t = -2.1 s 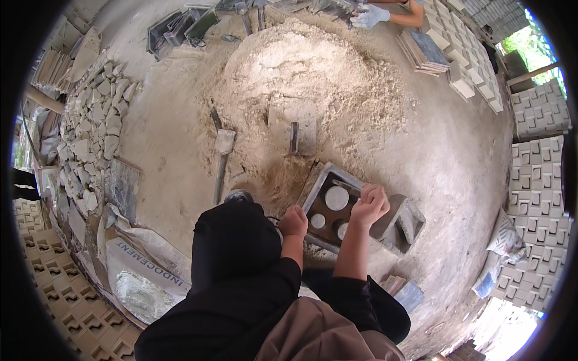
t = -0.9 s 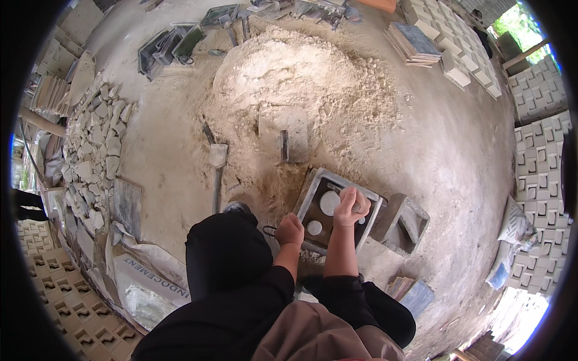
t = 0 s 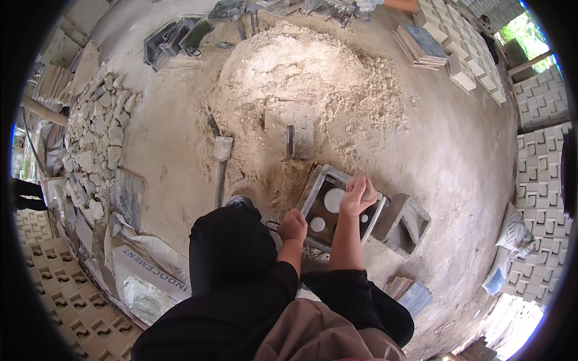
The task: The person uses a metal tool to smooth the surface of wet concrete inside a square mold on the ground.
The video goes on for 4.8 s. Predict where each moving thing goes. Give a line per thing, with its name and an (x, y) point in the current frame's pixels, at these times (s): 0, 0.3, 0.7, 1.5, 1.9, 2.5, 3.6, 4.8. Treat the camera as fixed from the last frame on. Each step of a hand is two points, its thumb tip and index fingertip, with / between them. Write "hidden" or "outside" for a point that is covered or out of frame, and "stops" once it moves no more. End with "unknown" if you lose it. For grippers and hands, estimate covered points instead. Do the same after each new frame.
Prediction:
metal T-shaped tamping tool: (347, 187) (347, 189) (344, 192) (346, 190) (348, 185) (351, 188) (362, 194) (361, 195)
right hand: (365, 175)/(356, 193) (364, 176)/(357, 194) (356, 177)/(353, 190) (362, 173)/(354, 190) (365, 170)/(358, 187) (368, 177)/(360, 192) (379, 174)/(373, 192) (372, 185)/(364, 197)

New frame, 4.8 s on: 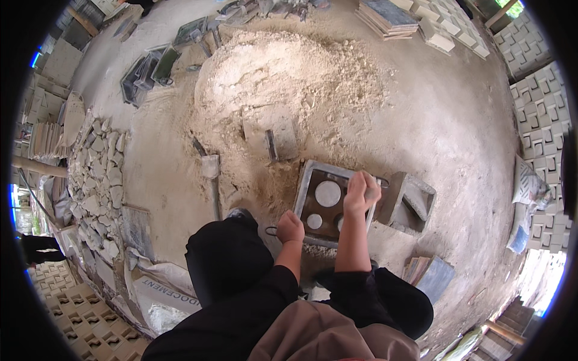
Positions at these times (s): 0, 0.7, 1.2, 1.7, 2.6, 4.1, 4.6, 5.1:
metal T-shaped tamping tool: (348, 181) (340, 178) (329, 176) (329, 177) (318, 199) (312, 220) (304, 225) (307, 242)
right hand: (356, 170)/(352, 183) (348, 163)/(348, 178) (337, 160)/(337, 174) (336, 164)/(339, 177) (296, 196)/(313, 204) (323, 196)/(324, 219) (327, 211)/(327, 232) (310, 227)/(315, 250)

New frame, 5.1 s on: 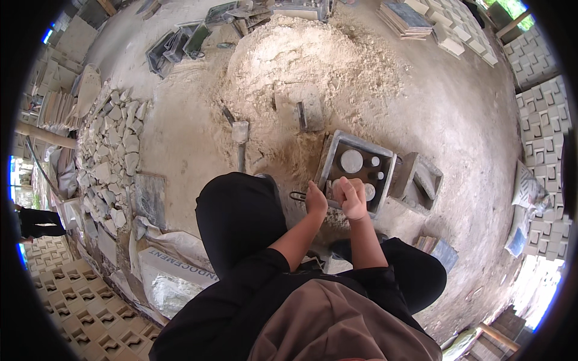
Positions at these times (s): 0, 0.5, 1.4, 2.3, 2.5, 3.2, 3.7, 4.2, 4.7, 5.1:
metal T-shaped tamping tool: (340, 193) (330, 204) (333, 202) (349, 207) (349, 203) (367, 205) (357, 203) (371, 201) (366, 196) (371, 198)
right hand: (345, 178)/(346, 203) (344, 192)/(339, 213) (333, 212)/(336, 215) (347, 198)/(349, 211) (356, 195)/(354, 210) (381, 194)/(376, 207) (376, 194)/(365, 207) (395, 188)/(384, 201) (395, 184)/(382, 200) (401, 183)/(388, 200)

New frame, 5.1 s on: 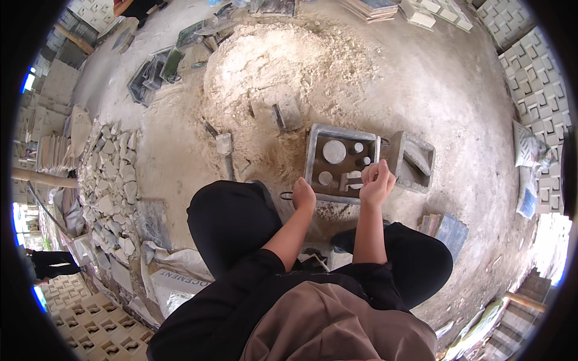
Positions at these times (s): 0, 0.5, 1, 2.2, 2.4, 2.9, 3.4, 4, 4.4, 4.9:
metal T-shaped tamping tool: (357, 182) (360, 178) (361, 175) (361, 163) (358, 164) (353, 167) (351, 167) (352, 167) (353, 173) (356, 177)
right hand: (384, 161)/(375, 181) (395, 162)/(380, 178) (396, 163)/(380, 175) (392, 150)/(375, 162) (386, 154)/(371, 167) (382, 158)/(366, 171) (374, 153)/(360, 169) (372, 151)/(362, 169) (373, 157)/(362, 172) (384, 158)/(369, 174)

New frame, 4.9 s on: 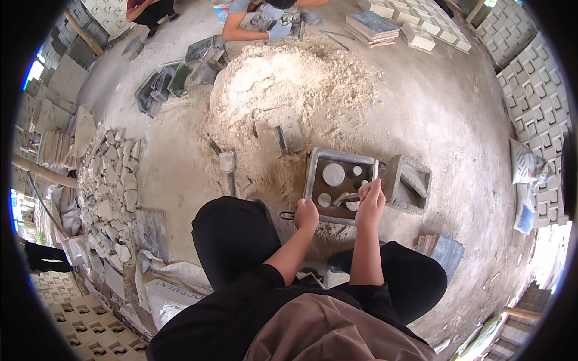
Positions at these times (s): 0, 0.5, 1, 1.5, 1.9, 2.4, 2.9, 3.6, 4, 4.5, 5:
metal T-shaped tamping tool: (353, 198) (349, 199) (354, 203) (349, 207) (354, 207) (352, 203) (350, 202) (344, 200) (350, 191) (351, 186) (353, 178)
left hand: (308, 196)/(304, 198) (311, 197)/(307, 199) (311, 197)/(304, 198) (311, 198)/(304, 198) (311, 197)/(304, 198) (310, 198)/(307, 198) (302, 198)/(304, 199) (305, 197)/(304, 199) (311, 196)/(305, 200) (314, 196)/(304, 200) (320, 195)/(304, 199)
right hand: (380, 180)/(366, 195) (374, 185)/(361, 201) (380, 188)/(369, 206) (368, 194)/(360, 214) (383, 192)/(370, 213) (379, 190)/(367, 209) (378, 187)/(364, 207) (374, 190)/(358, 205) (381, 182)/(368, 199) (388, 171)/(374, 189) (384, 160)/(377, 179)

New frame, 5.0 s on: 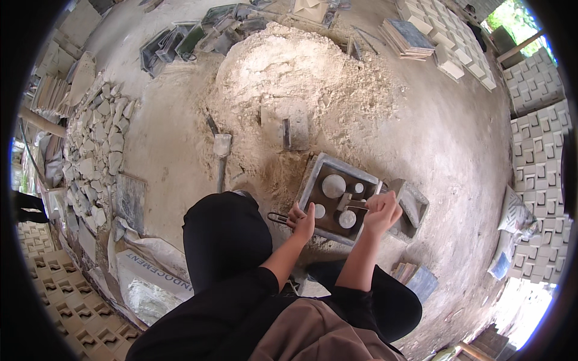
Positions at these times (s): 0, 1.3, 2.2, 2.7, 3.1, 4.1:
metal T-shaped tamping tool: (358, 204) (368, 188) (364, 199) (364, 197) (362, 203) (369, 206)
right hand: (395, 194)/(382, 212) (393, 173)/(381, 190) (398, 187)/(387, 204) (398, 180)/(389, 197) (398, 193)/(384, 207) (397, 197)/(389, 214)

